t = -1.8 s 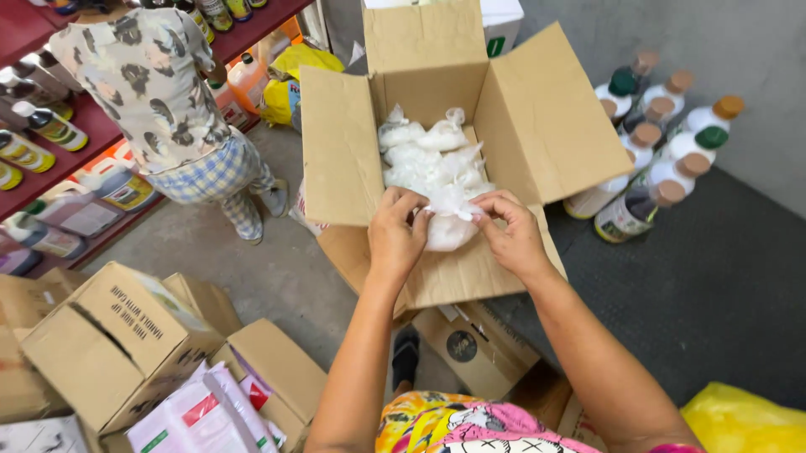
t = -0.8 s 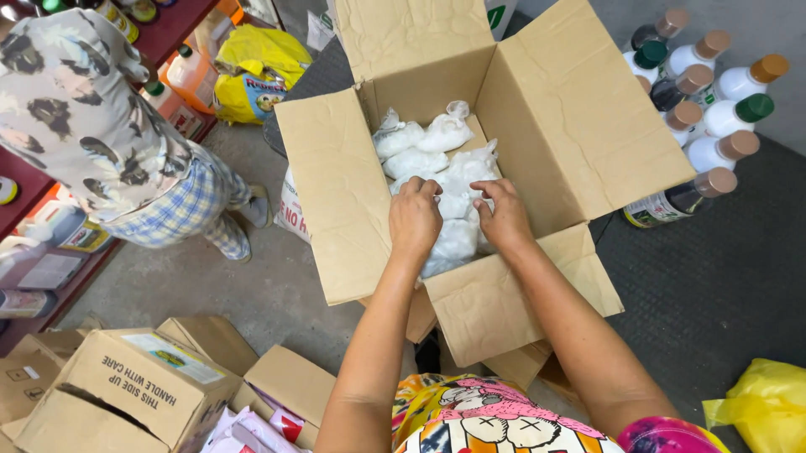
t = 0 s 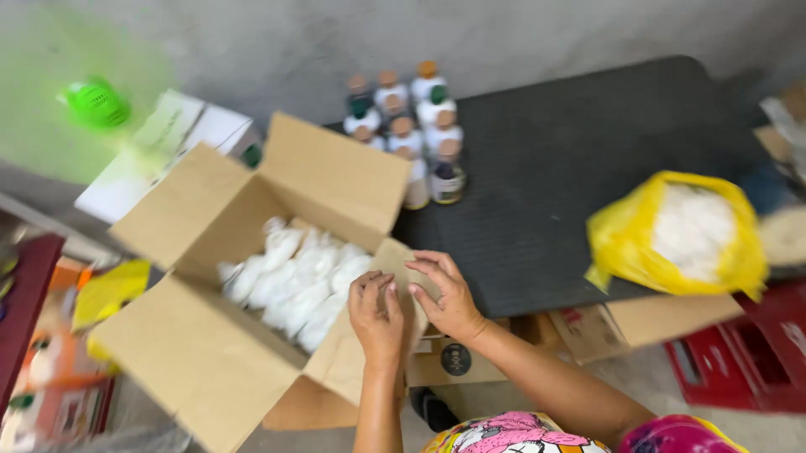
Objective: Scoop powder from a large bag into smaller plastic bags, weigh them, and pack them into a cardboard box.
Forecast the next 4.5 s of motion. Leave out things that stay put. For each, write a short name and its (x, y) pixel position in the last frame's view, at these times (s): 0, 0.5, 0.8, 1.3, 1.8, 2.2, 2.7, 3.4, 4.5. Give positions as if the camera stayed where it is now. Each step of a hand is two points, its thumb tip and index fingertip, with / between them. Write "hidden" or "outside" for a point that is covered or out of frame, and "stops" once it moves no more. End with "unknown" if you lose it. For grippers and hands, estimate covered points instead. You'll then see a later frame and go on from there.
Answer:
small translucent plastic bag: hidden hidden hidden (685, 210) (695, 211) (770, 234) (758, 246) (756, 256) outside
left hand: (391, 286)/(389, 278) (629, 295)/(633, 286) (723, 303)/(731, 293) (671, 259)/(679, 248) (682, 192)/(679, 196) (750, 216)/(756, 219) (690, 203)/(692, 206) (756, 208)/(752, 211) outside
right hand: (412, 286)/(409, 263) (656, 313)/(672, 287) (767, 323)/(803, 299) (750, 271)/(770, 247) (752, 249)/(761, 224) (765, 266)/(757, 257) outside outside outside

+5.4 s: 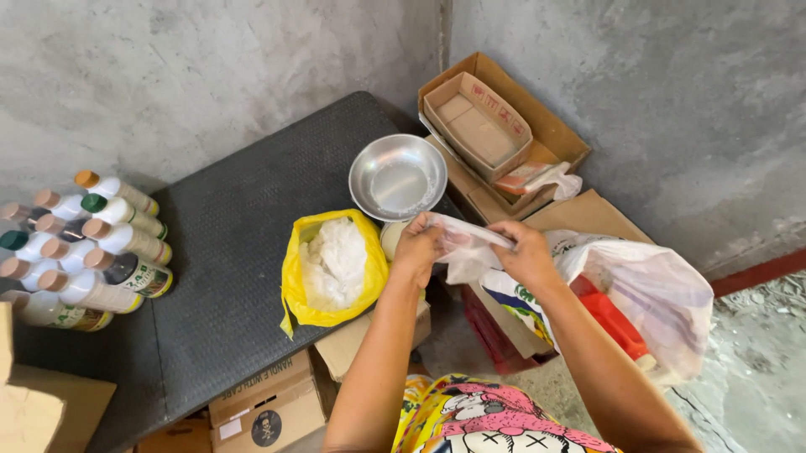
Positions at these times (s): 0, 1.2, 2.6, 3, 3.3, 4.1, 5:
small translucent plastic bag: (467, 248) (397, 172) (454, 189) stops
red plastic scoop: (612, 325) (612, 325) (612, 325) (606, 338) (617, 349) (616, 306) (593, 310)
left hand: (441, 225)/(443, 222) (368, 183)/(369, 155) (613, 303)/(624, 274) (616, 300)/(614, 261) (614, 279)/(609, 277) (610, 266)/(610, 260) (614, 273)/(612, 266)
right hand: (488, 244)/(490, 231) (423, 183)/(411, 155) (666, 349)/(681, 328) (627, 368)/(628, 334) (627, 360)/(635, 354) (627, 322)/(638, 319) (604, 322)/(614, 317)

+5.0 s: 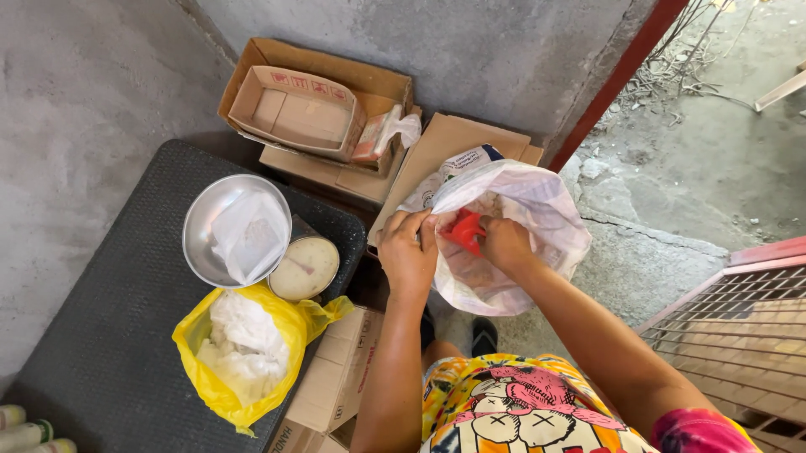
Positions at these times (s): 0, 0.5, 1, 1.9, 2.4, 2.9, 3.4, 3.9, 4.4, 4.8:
small translucent plastic bag: (248, 234) (248, 234) (248, 234) (248, 234) (229, 245) (212, 240) (216, 240) (234, 240) stops
red plastic scoop: (466, 230) (485, 241) (476, 232) (522, 242) (379, 237) (259, 229) (230, 226) (304, 207) (518, 262) (476, 263)
left hand: (433, 218)/(429, 211) (436, 209)/(430, 204) (437, 210)/(432, 204) (431, 205)/(422, 199) (248, 280)/(242, 263) (190, 271)/(180, 250) (179, 269)/(170, 240) (173, 260)/(163, 245) (417, 272)/(393, 255) (424, 285)/(404, 253)
right hand: (476, 238)/(482, 227) (502, 251)/(511, 244) (489, 239)/(491, 228) (560, 257)/(566, 244) (396, 245)/(400, 229) (249, 239)/(251, 218) (213, 229)/(217, 224) (297, 223)/(307, 210) (556, 267)/(561, 257) (492, 265)/(499, 257)

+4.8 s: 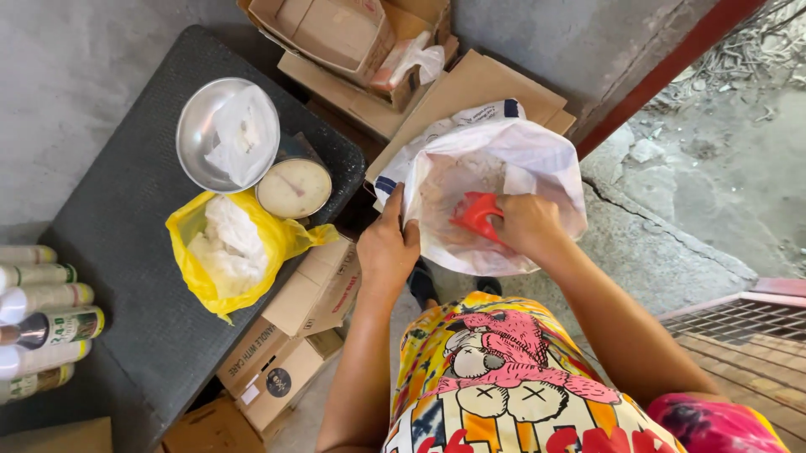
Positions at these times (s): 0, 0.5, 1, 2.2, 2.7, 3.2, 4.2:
small translucent plastic bag: (241, 136) (241, 136) (241, 136) (214, 131) (236, 136) (242, 144) (242, 144)
red plastic scoop: (479, 214) (446, 208) (468, 210) (211, 141) (199, 133) (203, 118) (489, 212)
left hand: (411, 221)/(398, 184) (413, 214)/(402, 179) (418, 213)/(399, 178) (198, 175)/(185, 156) (189, 174)/(175, 148) (134, 163)/(95, 142) (425, 212)/(420, 189)
right hand: (491, 219)/(501, 212) (456, 207)/(464, 202) (485, 216)/(493, 206) (226, 139)/(233, 114) (213, 134)/(222, 121) (221, 118)/(234, 100) (505, 214)/(516, 207)

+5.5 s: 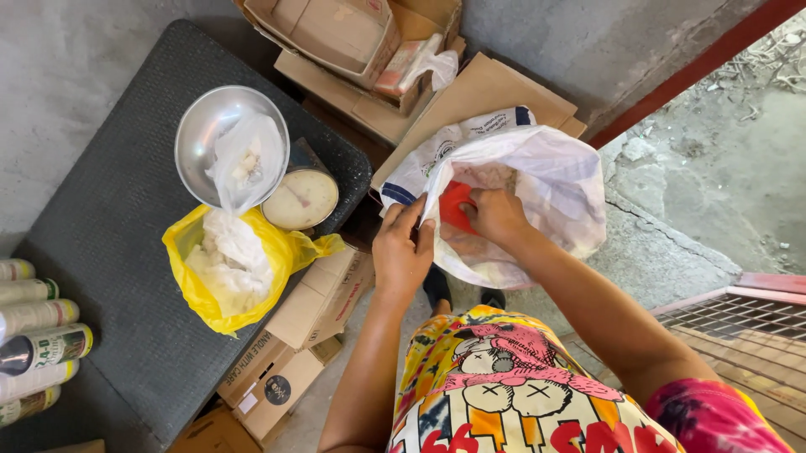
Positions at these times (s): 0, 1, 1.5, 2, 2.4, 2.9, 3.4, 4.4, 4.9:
small translucent plastic bag: (247, 160) (247, 160) (241, 143) (255, 141) (244, 138) (241, 157) stops
red plastic scoop: (456, 205) (510, 231) (296, 188) (188, 150) (209, 145) (406, 173) (507, 198) (490, 194) (491, 191)
left hand: (429, 222)/(425, 196) (414, 240)/(397, 220) (219, 198)/(205, 174) (180, 171)/(179, 142) (161, 160)/(148, 137) (275, 179)/(267, 157) (431, 205)/(421, 182) (412, 200)/(407, 178) (443, 217)/(421, 155)
right hand: (463, 207)/(474, 206) (549, 238)/(551, 224) (323, 192)/(339, 179) (200, 152)/(204, 132) (224, 150)/(240, 137) (440, 187)/(454, 177) (516, 211)/(530, 202) (497, 196)/(506, 192) (504, 195)/(511, 180)

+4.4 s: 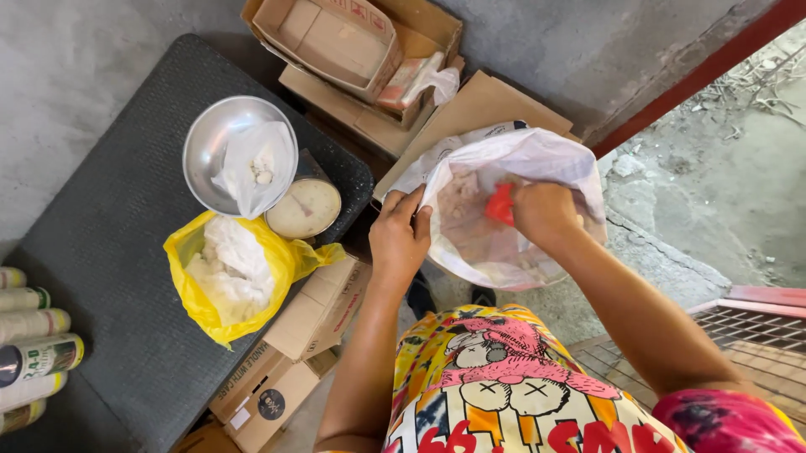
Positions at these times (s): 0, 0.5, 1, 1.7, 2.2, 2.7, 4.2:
red plastic scoop: (501, 204) (502, 201) (510, 210) (500, 215) (531, 216) (348, 181) (478, 199)
left hand: (428, 208)/(424, 186) (460, 224)/(441, 163) (456, 217)/(469, 181) (442, 222)/(455, 185) (429, 214)/(437, 187) (243, 207)/(219, 184) (390, 225)/(379, 203)
right hand: (508, 206)/(517, 202) (515, 204)/(522, 190) (524, 213)/(532, 206) (521, 228)/(528, 223) (574, 228)/(579, 210) (380, 185)/(390, 166) (511, 213)/(522, 191)

